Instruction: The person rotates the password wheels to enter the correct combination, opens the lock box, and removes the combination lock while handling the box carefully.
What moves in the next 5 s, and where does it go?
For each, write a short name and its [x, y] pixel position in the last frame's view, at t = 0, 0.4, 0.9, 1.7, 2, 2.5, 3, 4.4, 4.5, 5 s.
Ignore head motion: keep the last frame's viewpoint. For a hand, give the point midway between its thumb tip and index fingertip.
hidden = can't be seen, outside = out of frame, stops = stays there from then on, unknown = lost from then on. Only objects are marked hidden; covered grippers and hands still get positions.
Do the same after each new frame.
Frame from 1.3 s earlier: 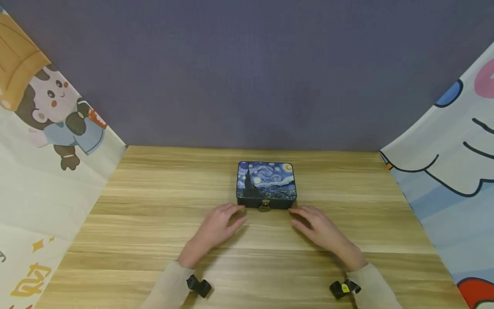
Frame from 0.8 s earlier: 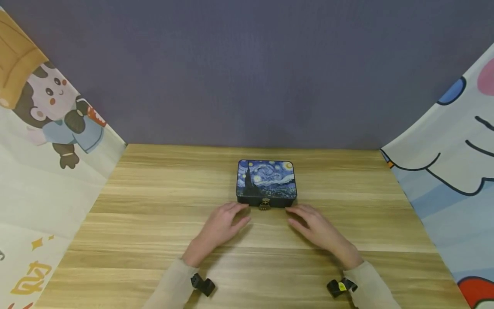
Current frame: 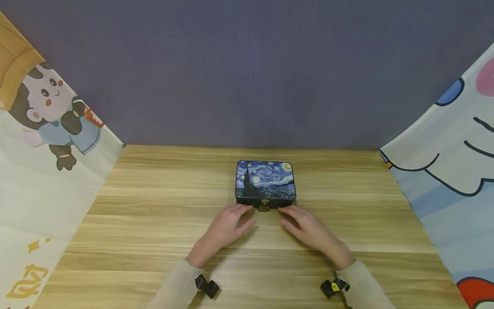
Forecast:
right hand: [283, 217] [281, 217] [280, 217] [277, 216] [276, 215] [274, 215] stops

